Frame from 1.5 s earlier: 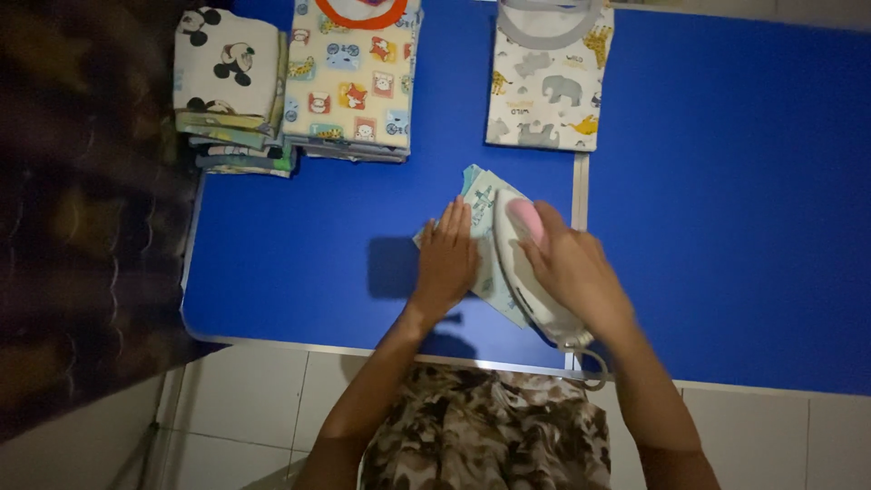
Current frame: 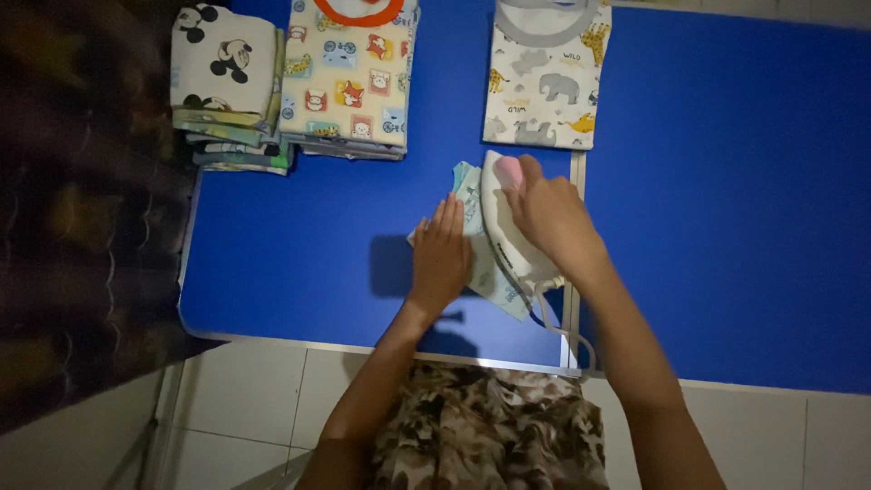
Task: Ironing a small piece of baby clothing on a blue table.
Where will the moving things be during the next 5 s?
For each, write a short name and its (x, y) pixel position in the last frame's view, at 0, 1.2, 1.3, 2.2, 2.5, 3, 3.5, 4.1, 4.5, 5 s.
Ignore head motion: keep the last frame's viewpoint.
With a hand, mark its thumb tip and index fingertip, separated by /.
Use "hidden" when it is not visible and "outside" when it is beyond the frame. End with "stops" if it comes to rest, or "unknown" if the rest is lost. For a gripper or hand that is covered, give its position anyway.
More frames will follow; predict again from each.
white iron with pink handle: (517, 220) (559, 271) (542, 276) (531, 282) (545, 229) (564, 244) (590, 283) (532, 212) (553, 277) (547, 213)
light blue printed baby garment: (480, 242) (500, 253) (499, 251) (506, 238) stops
left hand: (468, 240)/(458, 203) (482, 238)/(477, 218) (478, 234)/(473, 202) (477, 236)/(465, 201) (476, 236)/(464, 202) (473, 235)/(461, 202) (489, 242)/(479, 210) (495, 242)/(486, 206) stops
right hand: (507, 190)/(522, 162) (559, 262)/(568, 214) (534, 271)/(540, 226) (526, 273)/(531, 229) (546, 200)/(554, 167) (569, 215)/(581, 177) (590, 264)/(601, 222) (523, 171)/(531, 143) (541, 260)/(545, 217) (543, 180)/(551, 146)

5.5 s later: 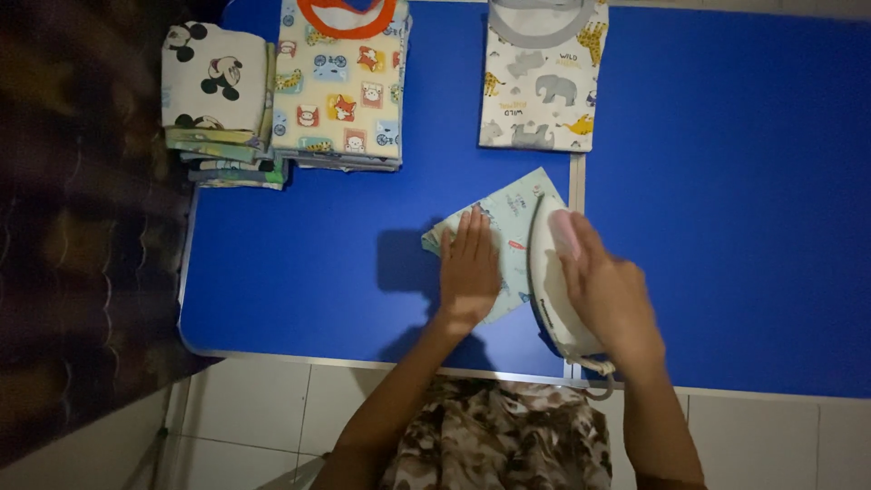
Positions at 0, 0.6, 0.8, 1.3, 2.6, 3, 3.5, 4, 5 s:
white iron with pink handle: (565, 278) (561, 227) (570, 250) (578, 295) (505, 292) (506, 291) (526, 312) (510, 238) (607, 281)
left hand: (496, 250)/(485, 217) (492, 248)/(476, 215) (489, 248)/(476, 215) (474, 244)/(468, 215) (464, 246)/(449, 215) (465, 246)/(448, 214) (467, 247)/(454, 217) (464, 247)/(451, 215) (459, 241)/(450, 207)
right hand: (566, 257)/(576, 214) (557, 196)/(570, 159) (573, 221)/(582, 182) (565, 283)/(578, 237) (496, 275)/(502, 232) (492, 269)/(496, 227) (511, 301)/(508, 251) (498, 198)/(500, 168) (612, 247)/(626, 214)

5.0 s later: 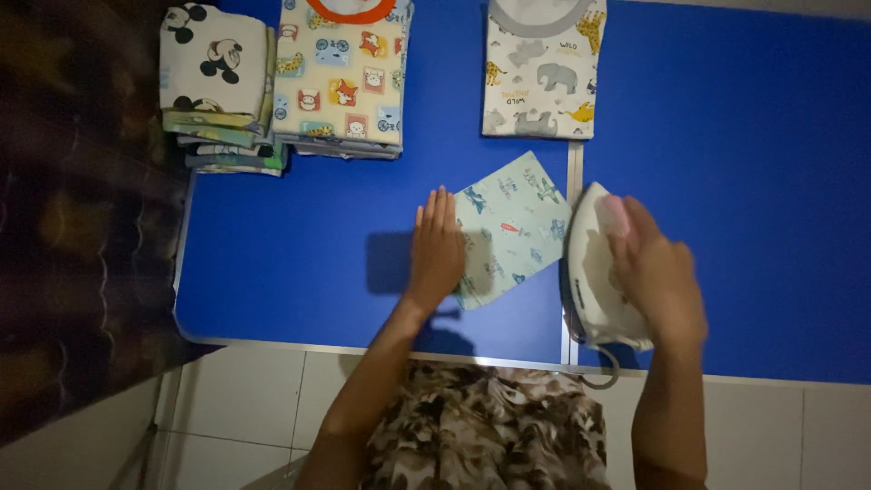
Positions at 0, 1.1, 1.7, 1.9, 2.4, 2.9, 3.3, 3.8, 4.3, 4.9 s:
white iron with pink handle: (606, 267) (506, 233) (507, 226) (509, 214) (530, 258) (530, 229) (532, 264) (547, 212) (583, 251) (519, 211)
left hand: (458, 229)/(450, 195) (477, 243)/(453, 207) (473, 241)/(455, 205) (470, 238)/(455, 203) (473, 246)/(455, 204) stops
right hand: (611, 233)/(626, 201) (486, 206)/(486, 173) (493, 194)/(495, 162) (491, 173)/(495, 147) (512, 231)/(514, 196) (514, 194)/(521, 162) (516, 239)/(522, 202) (544, 172)/(550, 146) (579, 222)/(587, 185) (507, 163)/(516, 140)

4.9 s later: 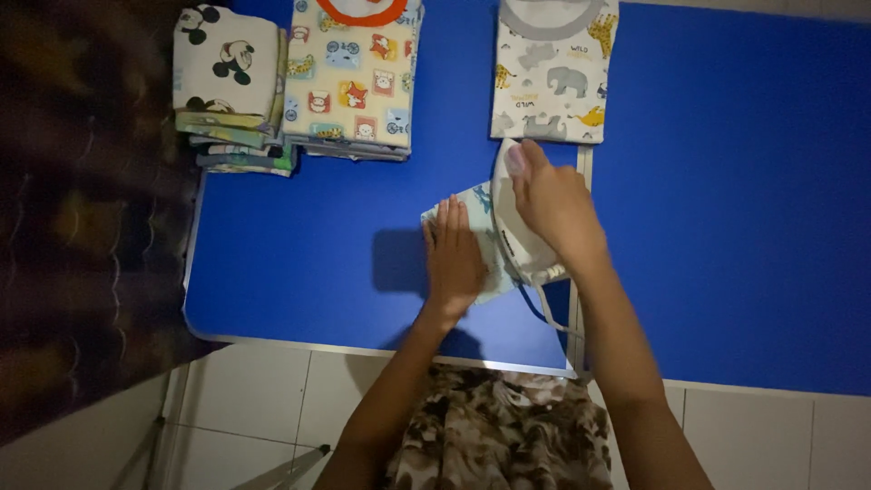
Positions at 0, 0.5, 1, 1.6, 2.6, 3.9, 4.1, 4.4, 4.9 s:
white iron with pink handle: (527, 212) (542, 275) (531, 274) (535, 211) (585, 284) (541, 243) (537, 226) (545, 284) (538, 249)
light blue printed baby garment: (498, 233) (498, 233) (498, 233) (498, 233) (500, 223) (507, 259) stops
left hand: (478, 247)/(461, 206) (475, 238)/(459, 204) (476, 243)/(459, 204) (479, 241)/(462, 203) (468, 221)/(461, 185) (492, 247)/(478, 216) stops
right hand: (516, 165)/(525, 141) (530, 253)/(537, 212) (518, 250)/(519, 208) (523, 160)/(535, 142) (588, 260)/(601, 223) (536, 211)/(545, 178) (527, 181)/(540, 152) (534, 263)/(537, 223) (527, 211)/(542, 181)

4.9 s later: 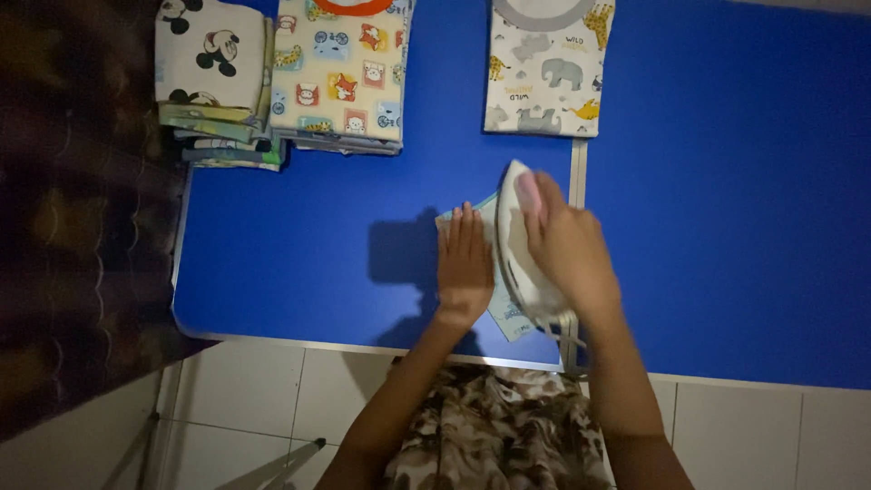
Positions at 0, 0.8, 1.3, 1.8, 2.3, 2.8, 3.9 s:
white iron with pink handle: (532, 244) (542, 260) (545, 260) (546, 274) (541, 251) (545, 281) (553, 262)
right hand: (521, 206)/(536, 175) (533, 231)/(542, 197) (538, 230)/(547, 196) (538, 244)/(547, 209) (529, 215)/(535, 183) (535, 267)/(542, 219) (544, 243)/(557, 196)

